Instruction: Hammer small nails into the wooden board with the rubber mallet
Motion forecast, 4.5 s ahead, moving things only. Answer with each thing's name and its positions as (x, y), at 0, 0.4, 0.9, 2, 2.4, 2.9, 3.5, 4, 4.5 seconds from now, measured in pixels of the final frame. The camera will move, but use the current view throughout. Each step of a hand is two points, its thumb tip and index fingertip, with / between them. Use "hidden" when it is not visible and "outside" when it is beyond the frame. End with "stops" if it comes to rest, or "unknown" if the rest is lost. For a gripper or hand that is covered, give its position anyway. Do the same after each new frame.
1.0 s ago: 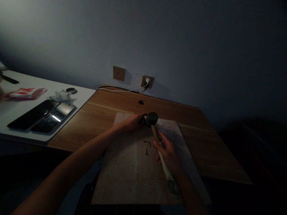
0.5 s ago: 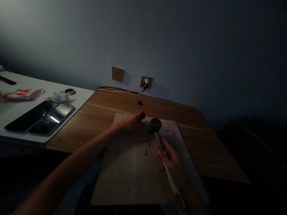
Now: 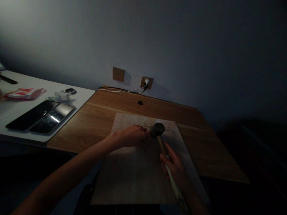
rubber mallet: (164, 154) (164, 154) (164, 154) (153, 141) (152, 142) (159, 146) (169, 155) (161, 152) (158, 147)
small nail: hidden hidden (139, 121) hidden hidden hidden (145, 124) stops
small nail: (149, 144) (149, 144) (149, 144) hidden hidden hidden hidden hidden (137, 120)
left hand: (142, 139)/(146, 138) (134, 128)/(136, 128) (136, 123)/(139, 124) (136, 125)/(143, 118) (137, 125)/(142, 119) (138, 128)/(142, 123) (143, 138)/(145, 139) (132, 123)/(133, 125) (132, 123)/(138, 122)
right hand: (159, 152)/(161, 142) (159, 152)/(160, 142) (159, 152)/(161, 142) (147, 139)/(148, 129) (146, 140)/(147, 129) (154, 144)/(155, 134) (163, 152)/(164, 142) (156, 150)/(157, 140) (152, 145)/(154, 135)

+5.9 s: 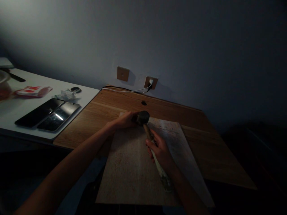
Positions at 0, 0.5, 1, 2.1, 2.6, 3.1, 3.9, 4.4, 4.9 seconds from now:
rubber mallet: (151, 140) (153, 142) (168, 152) (158, 146) (147, 139) (151, 144) (162, 160) (172, 159) (219, 163)
wooden board: (151, 155) (151, 155) (151, 155) (151, 155) (151, 155) (151, 155) (151, 155) (159, 156) (202, 156)
small nail: (150, 152) (150, 152) hidden (133, 121) (132, 120) (133, 121) (134, 123) (134, 123) hidden
left hand: (138, 124)/(141, 119) (137, 124)/(141, 118) (150, 156)/(147, 157) (131, 123)/(134, 123) (130, 124)/(135, 115) (130, 124)/(136, 116) (124, 133)/(126, 125) (134, 157)/(136, 142) (180, 157)/(182, 147)
right hand: (145, 139)/(145, 128) (148, 140)/(148, 129) (162, 149)/(163, 140) (151, 144)/(152, 134) (139, 137)/(140, 126) (145, 141)/(149, 129) (162, 160)/(159, 154) (193, 174)/(192, 167) (243, 185)/(242, 177)

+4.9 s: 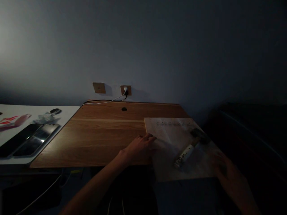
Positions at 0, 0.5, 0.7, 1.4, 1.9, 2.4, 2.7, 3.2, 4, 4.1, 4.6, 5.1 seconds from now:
rubber mallet: (191, 147) (192, 146) (187, 147) (127, 156) stops
wooden board: (180, 145) (180, 145) (176, 146) (122, 155) stops
left hand: (155, 150)/(156, 141) (157, 155)/(158, 148) (153, 155)/(154, 144) (85, 149)/(89, 143) (102, 130)/(107, 129) (107, 129)/(109, 132) (110, 129)/(108, 130) (111, 128)/(115, 130) (106, 124)/(105, 124) (106, 124)/(107, 125) (110, 126)/(110, 128) (113, 143)/(118, 142)
right hand: (213, 161)/(214, 154) (226, 156)/(229, 158) (223, 155)/(225, 158) (161, 149)/(160, 148) (140, 125)/(141, 128) (133, 126)/(133, 129) (132, 124)/(129, 126) (128, 127)/(126, 130) (119, 128)/(116, 130) (119, 128)/(116, 130) (116, 124)/(112, 124) (124, 130)/(120, 130)

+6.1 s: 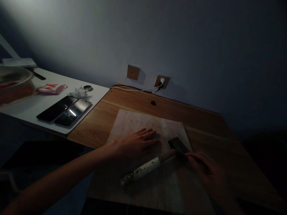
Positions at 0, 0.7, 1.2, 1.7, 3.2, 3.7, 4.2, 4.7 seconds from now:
rubber mallet: (159, 161) (159, 161) (121, 144) (140, 148) (206, 184) (216, 184) (215, 184) (218, 182)
wooden board: (150, 156) (146, 152) (122, 141) (137, 143) (162, 162) stops
left hand: (152, 153)/(160, 142) (110, 153)/(113, 145) (83, 136)/(83, 132) (102, 144)/(104, 137) (178, 136)/(180, 137) (183, 133)/(187, 132) (184, 135)/(189, 135) (183, 135)/(191, 133)
right hand: (189, 158)/(185, 157) (187, 166)/(188, 158) (159, 163)/(157, 152) (173, 165)/(173, 155) (208, 190)/(200, 180) (216, 184)/(193, 183) (210, 180)/(195, 186) (220, 176)/(207, 187)

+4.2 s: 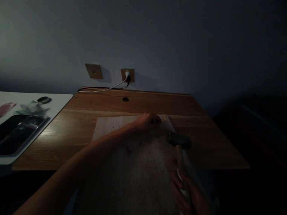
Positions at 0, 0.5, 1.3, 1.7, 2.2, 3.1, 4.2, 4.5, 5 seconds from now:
rubber mallet: (181, 167) (184, 164) (175, 147) (174, 146) (181, 150) (177, 148) (179, 151) (178, 151) (170, 148)
left hand: (156, 125)/(161, 124) (155, 125)/(162, 122) (155, 126)/(161, 118) (156, 126)/(162, 118) (135, 136)/(140, 131) (148, 126)/(153, 125) (148, 141)/(149, 145) (142, 125)/(145, 124) (143, 126)/(146, 125)
right hand: (175, 165)/(165, 175) (182, 159)/(174, 173) (168, 146)/(169, 139) (169, 146)/(169, 139) (175, 150)/(179, 144) (170, 148)/(170, 142) (172, 151)/(175, 144) (171, 151)/(172, 144) (162, 148)/(163, 141)

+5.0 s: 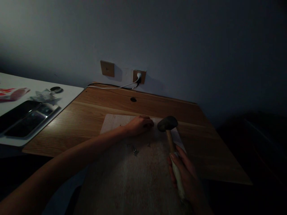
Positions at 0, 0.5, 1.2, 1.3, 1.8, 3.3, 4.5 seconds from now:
rubber mallet: (173, 152) (164, 150) (173, 155) (174, 155) (167, 154) (161, 150) (163, 157)
left hand: (149, 127)/(153, 127) (147, 128)/(154, 119) (149, 147)/(150, 149) (146, 135)/(150, 136) (141, 126)/(145, 125) (140, 125)/(148, 117) (133, 126)/(134, 130)
right hand: (170, 151)/(168, 145) (161, 150)/(161, 142) (170, 153)/(170, 147) (171, 153)/(170, 147) (164, 152)/(165, 147) (158, 149)/(159, 142) (160, 156)/(162, 149)

